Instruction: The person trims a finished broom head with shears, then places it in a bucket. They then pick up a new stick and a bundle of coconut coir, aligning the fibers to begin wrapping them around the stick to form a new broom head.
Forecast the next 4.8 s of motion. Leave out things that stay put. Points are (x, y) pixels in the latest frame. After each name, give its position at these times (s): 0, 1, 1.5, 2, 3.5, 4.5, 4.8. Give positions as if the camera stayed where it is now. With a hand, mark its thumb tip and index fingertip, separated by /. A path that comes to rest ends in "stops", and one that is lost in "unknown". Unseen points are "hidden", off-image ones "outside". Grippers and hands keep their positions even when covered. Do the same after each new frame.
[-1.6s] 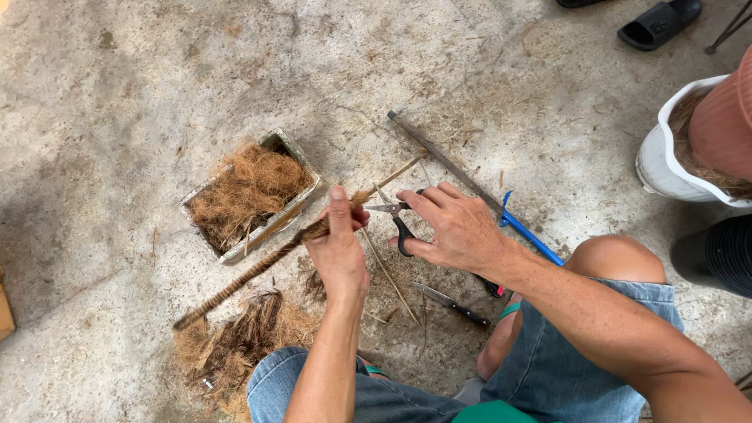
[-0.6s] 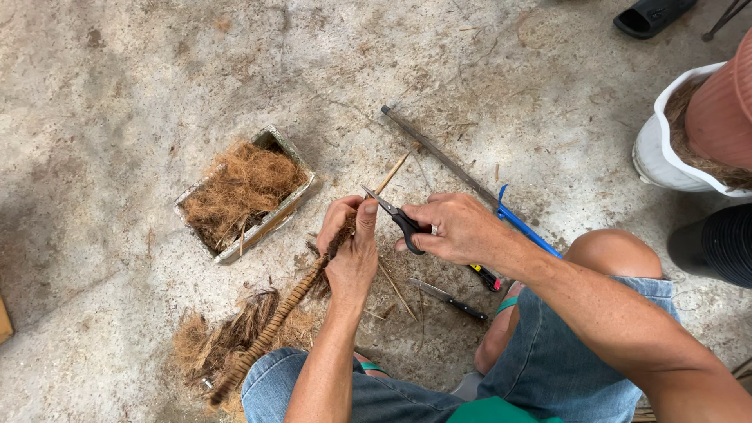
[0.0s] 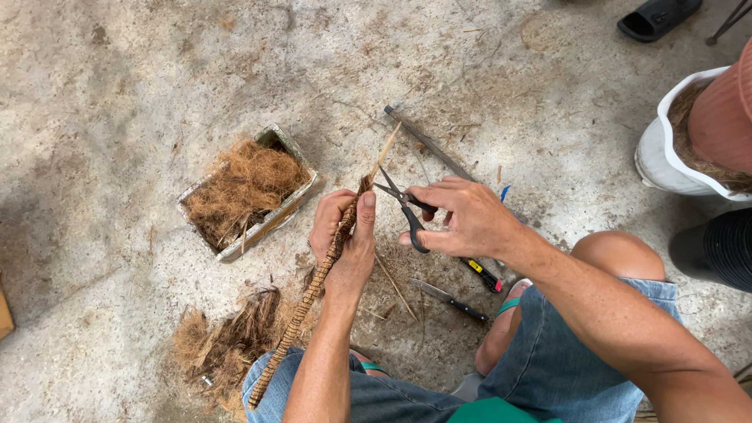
coir-wrapped wooden stick: (325, 266) (348, 278) (342, 270) (342, 276) (335, 179) (389, 197) (383, 190)
black-handled scissors: (404, 200) (409, 207) (416, 198) (415, 203) (411, 198) (415, 190) (421, 184)
left hand: (372, 200)/(362, 205) (392, 211)/(376, 200) (383, 205)/(368, 196) (385, 211)/(373, 198) (384, 216)/(374, 213) (403, 235)/(402, 237) (395, 229)/(392, 233)
right hand: (408, 244)/(408, 197) (414, 249)/(410, 203) (418, 240)/(418, 199) (422, 235)/(412, 210) (411, 236)/(409, 194) (426, 223)/(421, 184) (429, 212)/(424, 181)

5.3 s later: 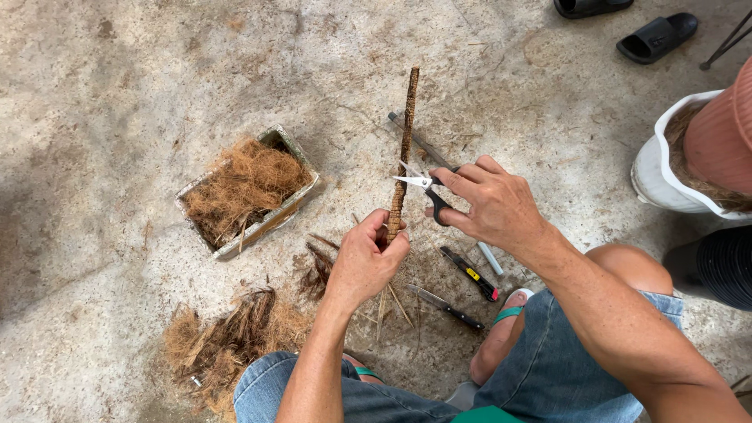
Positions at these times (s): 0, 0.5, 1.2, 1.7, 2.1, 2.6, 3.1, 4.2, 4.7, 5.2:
coir-wrapped wooden stick: (398, 197) (396, 198) (397, 199) (395, 194) (397, 197) (390, 179) (399, 178) stops
black-handled scissors: (429, 184) (431, 186) (434, 188) (435, 188) (435, 188) (434, 185) (421, 204) (422, 204) (431, 184) (435, 184)
left hand: (404, 234)/(398, 239) (395, 233)/(390, 222) (405, 229)/(395, 221) (406, 222)/(399, 213) (405, 224)/(398, 210) (384, 211)/(398, 197) (386, 210)/(403, 224) (403, 216)/(412, 201) (405, 220)/(403, 193) (403, 219)/(399, 189)
right hand: (438, 214)/(438, 174) (441, 217)/(438, 175) (437, 210)/(438, 185) (441, 208)/(436, 178) (439, 209)/(438, 185) (430, 225)/(438, 178) (430, 230)/(427, 197) (434, 227)/(429, 194) (438, 215)/(436, 174) (441, 219)/(443, 178)

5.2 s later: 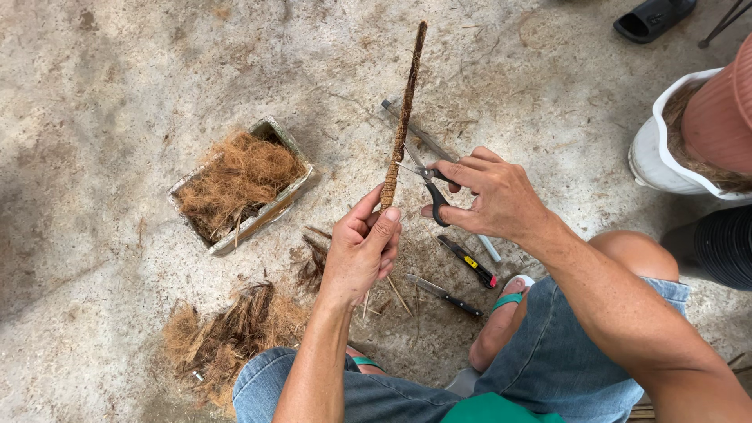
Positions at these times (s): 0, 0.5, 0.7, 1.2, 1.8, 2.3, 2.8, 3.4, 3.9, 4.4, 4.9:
coir-wrapped wooden stick: (394, 168) (399, 176) (398, 177) (400, 176) (396, 171) (403, 173) (406, 171) (408, 168) (412, 171) (413, 181) (418, 181)
black-handled scissors: (428, 175) (432, 170) (438, 171) (435, 172) (439, 171) (443, 163) (435, 164) (451, 151) (466, 132) (476, 142) (478, 142)
left hand: (396, 212)/(392, 181) (402, 219)/(392, 186) (403, 218)/(393, 186) (408, 221)/(389, 184) (399, 212)/(386, 178) (405, 220)/(390, 180) (408, 221)/(395, 182) (408, 221)/(396, 182) (404, 227)/(404, 190) (389, 234)/(407, 196) (405, 231)/(404, 190)
right hand: (434, 211)/(435, 168) (439, 205)/(440, 166) (443, 195)/(441, 170) (443, 205)/(442, 164) (442, 194)/(444, 166) (440, 188)/(446, 158) (445, 194)/(449, 160) (450, 175)/(456, 144) (456, 170)/(469, 129) (479, 165)/(483, 142) (477, 169)/(480, 139)

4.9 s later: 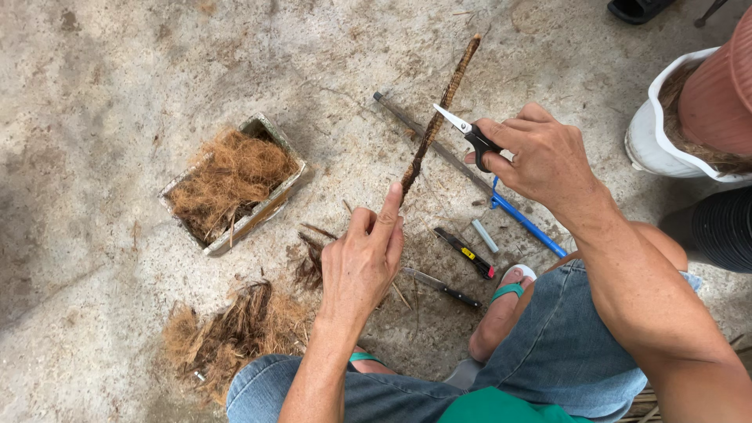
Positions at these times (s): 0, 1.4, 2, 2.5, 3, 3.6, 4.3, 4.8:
black-handled scissors: (471, 132) (482, 111) (477, 124) (479, 113) (473, 127) (496, 95) (500, 92) (497, 100)
left hand: (399, 226)/(396, 185) (393, 225)/(388, 197) stops
right hand: (470, 160)/(473, 129) (476, 153)/(494, 100) (472, 150)/(480, 126) (474, 154)/(490, 109) (467, 153)/(476, 124) (484, 137)/(504, 89) (489, 134)/(512, 89) (495, 128)/(502, 99)

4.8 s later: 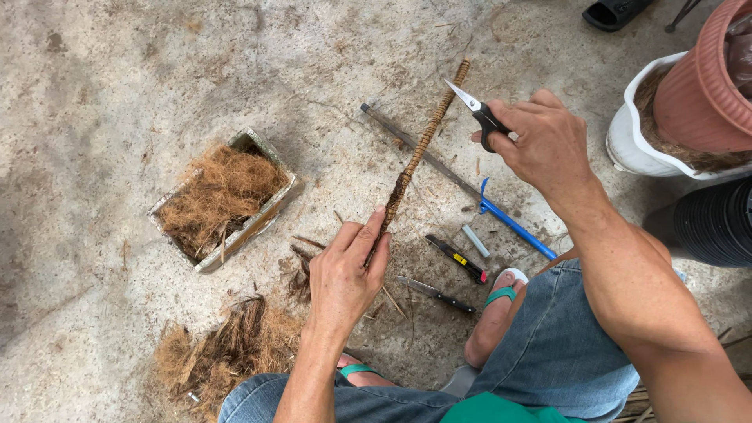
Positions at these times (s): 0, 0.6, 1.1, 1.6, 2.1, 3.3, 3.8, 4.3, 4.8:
black-handled scissors: (481, 109) (478, 108) (476, 115) (490, 97) (487, 96) (480, 103) (467, 116) (465, 124) (456, 131)
left hand: (387, 240)/(382, 209) (381, 242)/(386, 213) (384, 239)/(386, 211) (389, 244)/(386, 213) (386, 242)/(384, 212) (377, 244)/(380, 217) (372, 243)/(376, 219) stops
right hand: (480, 136)/(485, 107) (474, 147)/(489, 110) (470, 150)/(485, 118) (478, 137)/(498, 90) (479, 135)/(499, 96) (471, 143)/(490, 100) (461, 155)/(475, 113) (457, 149)/(466, 118) (452, 160)/(462, 128)

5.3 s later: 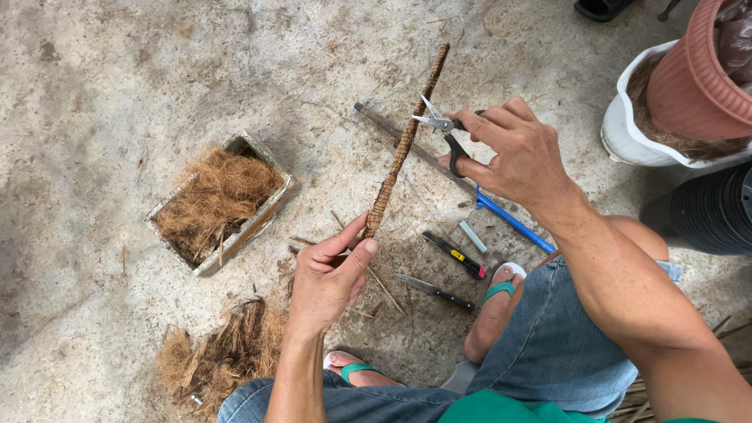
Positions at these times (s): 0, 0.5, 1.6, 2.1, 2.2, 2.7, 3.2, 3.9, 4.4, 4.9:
coir-wrapped wooden stick: (390, 180) (390, 181) (387, 177) (389, 184) (390, 185) (399, 191) (419, 208) (391, 237) (385, 211) (382, 206)
black-handled scissors: (449, 126) (447, 132) (435, 146) (438, 137) (459, 116) (485, 99) (535, 96) (425, 194) (405, 198) (410, 196)
left hand: (373, 248)/(372, 219) (373, 246)/(373, 218) (362, 240)/(368, 218) (358, 243)/(369, 221) (358, 244)/(369, 223) (369, 252)/(372, 229) (391, 256)/(395, 234) (389, 215)/(386, 191) stops
right hand: (446, 162)/(455, 122) (448, 156)/(453, 128) (441, 172)/(437, 140) (433, 177)/(442, 131) (440, 161)/(458, 106) (478, 132)/(488, 99) (491, 117)/(501, 99) (409, 229)/(414, 178) (411, 233)/(405, 185) (415, 221)/(406, 187)

